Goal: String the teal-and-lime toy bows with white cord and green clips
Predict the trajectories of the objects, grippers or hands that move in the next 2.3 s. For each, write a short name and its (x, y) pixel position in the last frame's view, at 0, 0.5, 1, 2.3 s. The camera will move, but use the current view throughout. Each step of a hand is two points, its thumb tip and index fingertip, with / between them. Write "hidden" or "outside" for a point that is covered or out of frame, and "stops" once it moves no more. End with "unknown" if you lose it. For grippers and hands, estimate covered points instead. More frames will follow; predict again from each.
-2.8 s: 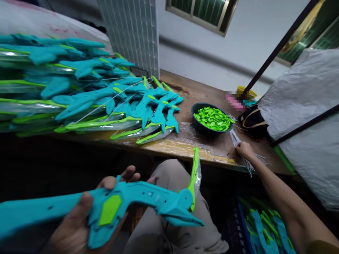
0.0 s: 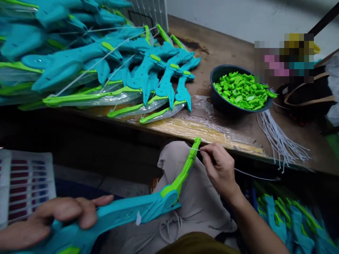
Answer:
teal-and-lime toy bow: hidden hidden (79, 221) (63, 210)
white cord: (241, 171) (199, 155) hidden (230, 140)
right hand: (204, 151)/(199, 153) (200, 168)/(195, 168) (178, 193)/(174, 185) (238, 157)/(228, 154)

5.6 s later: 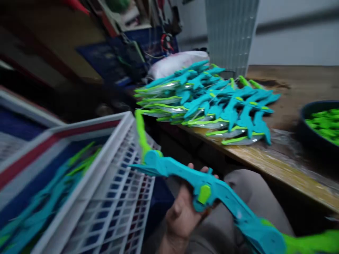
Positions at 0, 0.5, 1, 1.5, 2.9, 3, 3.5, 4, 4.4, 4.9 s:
teal-and-lime toy bow: (204, 192) (238, 234) outside (157, 232) (152, 229) (151, 228) (151, 224) (195, 250) outside outside
white cord: hidden hidden hidden outside outside outside outside (250, 242) (193, 191) (193, 204)
left hand: (174, 204)/(190, 166) (160, 180)/(167, 172) (158, 185)/(172, 189) (136, 217)/(161, 230) (139, 211)/(156, 228) (141, 210)/(156, 227) (139, 209)/(159, 223) (167, 188)/(179, 188) (184, 179)/(190, 176) (183, 185)/(184, 190)

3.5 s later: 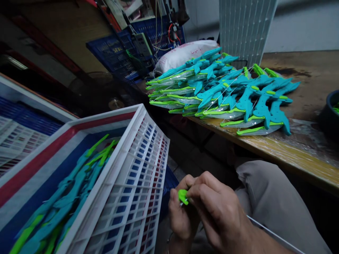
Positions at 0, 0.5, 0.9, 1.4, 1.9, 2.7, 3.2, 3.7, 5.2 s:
teal-and-lime toy bow: (184, 198) (227, 223) outside outside (259, 247) (237, 233) (236, 230) (235, 230) (237, 233)
white cord: (268, 230) (293, 214) (224, 171) (221, 184) (211, 173) (211, 175) (211, 175) (214, 186) (219, 184)
left hand: (174, 184)/(189, 200) (194, 169)/(204, 171) (210, 162)/(214, 160) (210, 167)/(209, 173) (210, 170)/(211, 171) (213, 168)/(212, 176) (213, 168)/(213, 176) (215, 167)/(210, 178) (215, 167)/(212, 182)
right hand: (196, 197)/(190, 209) (205, 173)/(200, 182) (221, 142)/(222, 157) (220, 161)/(221, 170) (206, 165)/(214, 171) (213, 170)/(215, 178) (215, 168)/(212, 173) (218, 169)/(214, 175) (230, 176)/(229, 179)

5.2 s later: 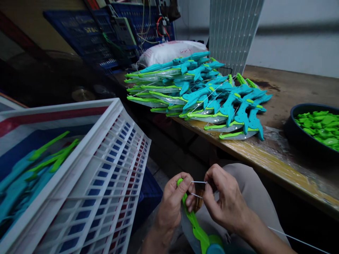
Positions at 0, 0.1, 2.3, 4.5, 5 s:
teal-and-lime toy bow: (213, 247) (213, 247) (181, 96) hidden hidden
left hand: (195, 175)/(192, 190) (195, 175)/(192, 190) (138, 82)/(138, 83) unknown

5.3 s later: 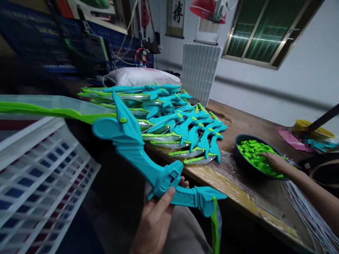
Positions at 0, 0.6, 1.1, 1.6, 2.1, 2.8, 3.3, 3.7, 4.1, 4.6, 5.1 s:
teal-and-lime toy bow: (168, 180) (170, 193) (173, 200) (173, 203) (172, 202) (176, 214) (170, 224) (166, 231) (161, 241) (161, 230) (157, 234)
green plastic clip: hidden (188, 200) (177, 202) (177, 205) (176, 202) (180, 214) hidden hidden hidden hidden hidden
green plastic clip: hidden hidden hidden hidden hidden hidden hidden hidden (221, 181) (195, 199) (159, 225)
left hand: (175, 185)/(174, 176) (175, 201)/(175, 187) (177, 210)/(176, 196) (180, 209)/(180, 194) (179, 209)/(179, 195) (180, 222)/(181, 226) unknown

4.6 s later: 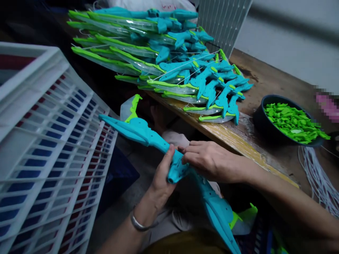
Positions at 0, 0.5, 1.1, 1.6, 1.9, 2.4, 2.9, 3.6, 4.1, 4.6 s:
teal-and-lime toy bow: (179, 166) (175, 168) (173, 169) (174, 169) (178, 162) (182, 176) (182, 178) (185, 171) (188, 177) (191, 184)
green plastic clip: (211, 148) (177, 162) (174, 170) (178, 168) (181, 166) (184, 184) (183, 184) (184, 173) (187, 181) (189, 189)
white cord: hidden hidden hidden hidden hidden hidden hidden hidden (306, 160) (269, 149)
left hand: (175, 142)/(179, 150) (169, 145)/(181, 151) (170, 142)/(180, 150) (180, 160)/(183, 157) (184, 172)/(184, 152) (186, 189)/(186, 166) (187, 186)/(188, 171) (180, 166)/(178, 152) unknown
right hand: (190, 163)/(190, 171) (181, 167)/(180, 168) (184, 173)/(176, 176) (186, 172)/(177, 174) (187, 175)/(182, 176) (186, 185)/(185, 157) (186, 182)/(185, 164) (197, 173)/(194, 161) (293, 155)/(297, 156) (263, 163)/(262, 166)

